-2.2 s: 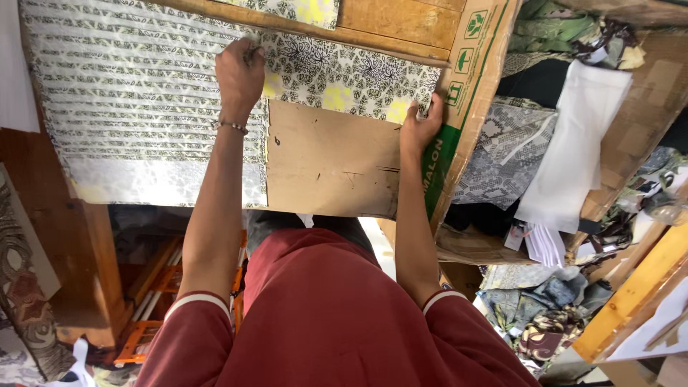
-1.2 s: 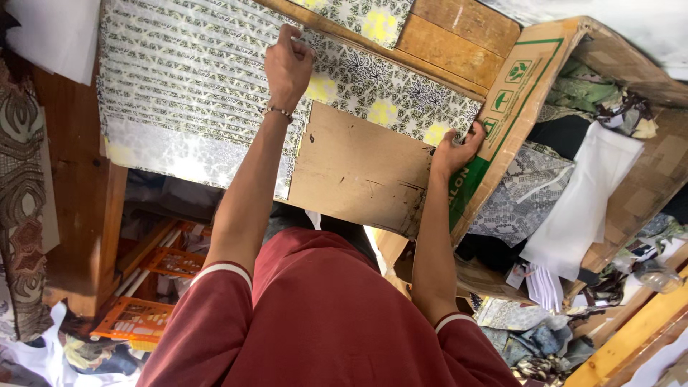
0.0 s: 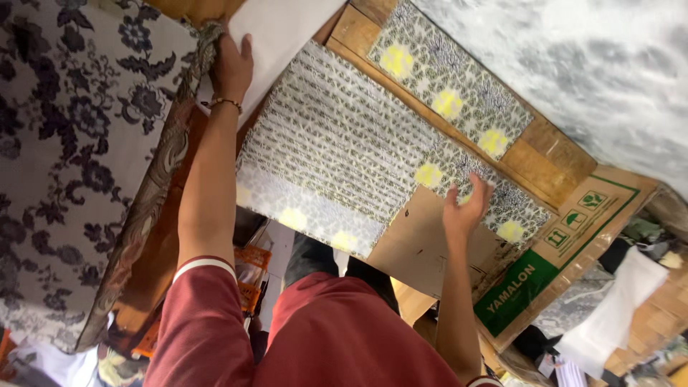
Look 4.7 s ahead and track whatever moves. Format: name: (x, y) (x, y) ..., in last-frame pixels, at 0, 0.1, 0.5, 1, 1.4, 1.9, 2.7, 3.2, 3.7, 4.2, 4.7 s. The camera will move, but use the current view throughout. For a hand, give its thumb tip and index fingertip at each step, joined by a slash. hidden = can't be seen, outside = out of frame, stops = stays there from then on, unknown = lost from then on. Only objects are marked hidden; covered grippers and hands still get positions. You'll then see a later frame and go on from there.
white interfacing strip: (282, 32) (282, 32) (281, 28) (293, 11) (439, 168) (501, 263) (499, 217) (505, 212) (507, 215) stops
left hand: (247, 38)/(223, 16) (236, 23)/(218, 17) (238, 26)/(226, 14) (263, 20)/(260, 6) (445, 160)/(432, 164) (509, 314)/(495, 281) (456, 188)/(457, 172) (453, 181)/(454, 167) (460, 183)/(458, 173) stops
right hand: (455, 185)/(470, 173) (450, 183)/(464, 173) (441, 164)/(449, 156) (460, 163)/(470, 153) (465, 172)/(408, 158) (539, 255)/(542, 234) (537, 243)/(554, 238) (542, 241)/(566, 239) (547, 245)/(583, 245) (549, 246)/(585, 245) (556, 249)/(585, 247)

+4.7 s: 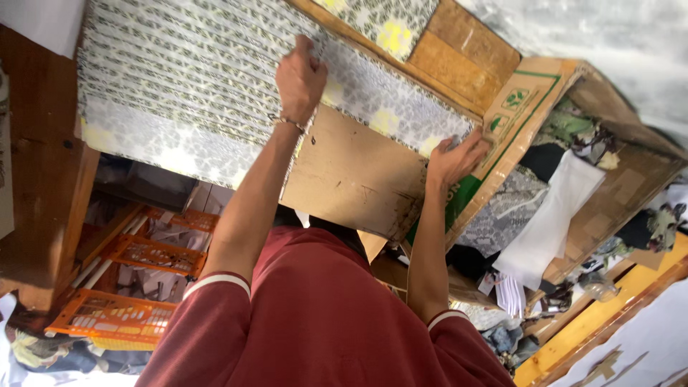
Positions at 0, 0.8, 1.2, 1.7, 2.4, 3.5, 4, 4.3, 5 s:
patterned fabric strip with yellow flowers: outside outside outside outside outside (403, 92) (396, 110) (393, 107) (395, 102)
left hand: (316, 65)/(310, 48) (200, 58)/(185, 41) outside outside outside (343, 56)/(335, 69) (335, 61)/(321, 74) (337, 62)/(324, 67) (333, 56)/(325, 52)
right hand: (453, 138)/(479, 126) outside outside outside outside (474, 134)/(480, 124) (455, 156)/(470, 144) (444, 143)/(462, 136) (451, 144)/(477, 132)

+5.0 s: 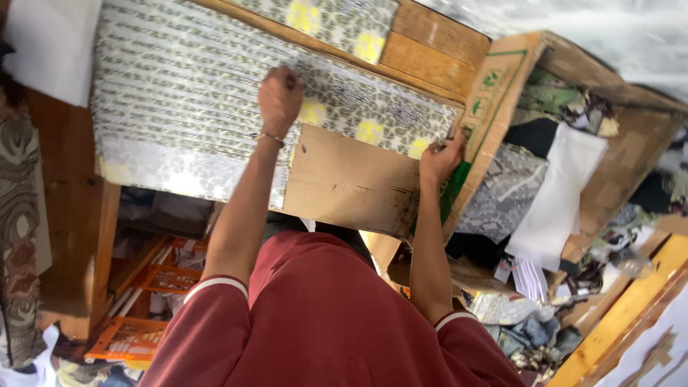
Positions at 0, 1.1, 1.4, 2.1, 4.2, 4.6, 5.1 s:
patterned fabric strip with yellow flowers: (372, 112) (358, 115) (358, 115) (358, 115) hidden hidden hidden
white interfacing strip: (52, 45) outside outside (190, 144) (388, 150) (393, 139) (395, 135)
left hand: (301, 81)/(292, 79) outside outside (136, 98)/(148, 134) (313, 123)/(305, 129) (326, 118)/(316, 116) (326, 123)/(311, 106)
right hand: (437, 141)/(460, 125) (300, 98)/(310, 79) (287, 83)/(294, 62) (257, 78)/(175, 90) (446, 161)/(464, 149) (456, 156)/(477, 142) (459, 152)/(483, 138)

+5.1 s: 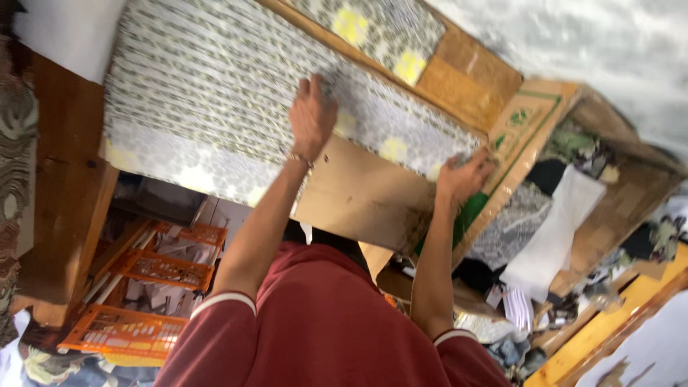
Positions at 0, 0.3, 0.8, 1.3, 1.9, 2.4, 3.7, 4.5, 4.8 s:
patterned fabric strip with yellow flowers: (365, 27) (365, 27) (368, 15) (367, 15) outside outside (410, 146) (329, 203) (316, 219)
left hand: (334, 101)/(322, 79) (314, 107)/(299, 82) (185, 42)/(165, 25) outside outside outside (392, 149)/(390, 147) (357, 247)/(333, 247) (351, 248)/(332, 250)
right hand: (458, 159)/(485, 150) (357, 40)/(367, 15) outside outside outside outside (546, 212)/(521, 157) (369, 229)/(381, 174) (384, 252)/(386, 235)

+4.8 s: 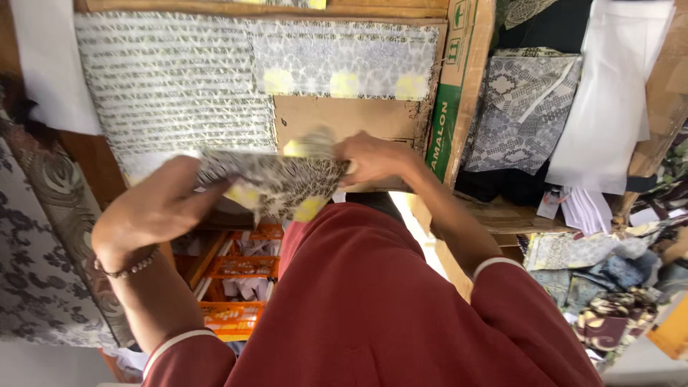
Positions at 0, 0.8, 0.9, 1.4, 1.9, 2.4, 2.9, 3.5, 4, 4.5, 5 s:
patterned fabric strip with yellow flowers: (277, 181) (364, 84) (367, 83) (370, 72) (378, 69) (384, 73) (384, 73) (384, 73) (384, 73) (384, 73) hidden
white interfacing strip: (52, 65) (52, 65) (52, 65) (52, 65) (52, 65) (52, 65) (52, 65) (44, 24) (96, 137) (310, 174) (379, 90)
left hand: (229, 184)/(226, 194) (274, 79)/(269, 84) (273, 73)/(266, 80) (269, 77)/(258, 73) (269, 75)/(259, 70) (230, 74)/(216, 73) (40, 24)/(23, 24) outside outside/(22, 100) (280, 180)/(271, 156) (316, 91)/(296, 72)
right hand: (339, 187)/(340, 169) (428, 75)/(435, 65) (428, 73)/(436, 58) (443, 61)/(455, 40) (443, 58)/(453, 33) (415, 59)/(425, 32) (304, 72)/(306, 52) (286, 53)/(285, 39) (154, 38)/(129, 58) (371, 142)/(375, 131) (456, 79)/(461, 65)

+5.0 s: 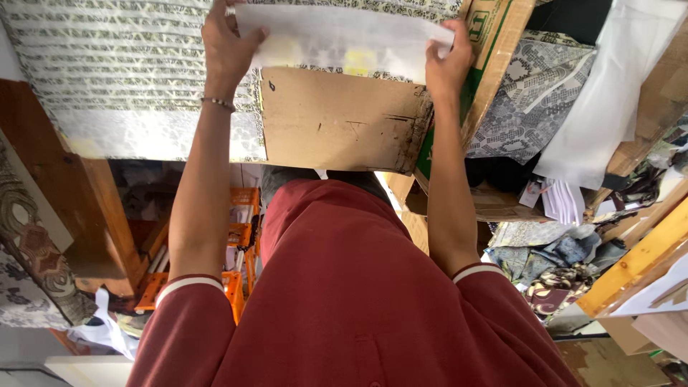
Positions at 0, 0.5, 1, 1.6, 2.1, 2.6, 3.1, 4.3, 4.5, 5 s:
white interfacing strip: (344, 41) (350, 42) (344, 30) (332, 15) (333, 8) outside stops
left hand: (264, 29)/outside (253, 16)/(240, 26) (254, 13)/outside outside outside (211, 5)/outside (50, 45)/(16, 37) outside outside outside
right hand: (431, 43)/(439, 26) (441, 45)/(461, 12) (441, 39)/(464, 4) (415, 44)/(437, 15) (396, 54)/(419, 30) outside outside (370, 126)/(381, 124) (370, 121)/(386, 124) (299, 137)/(315, 135)

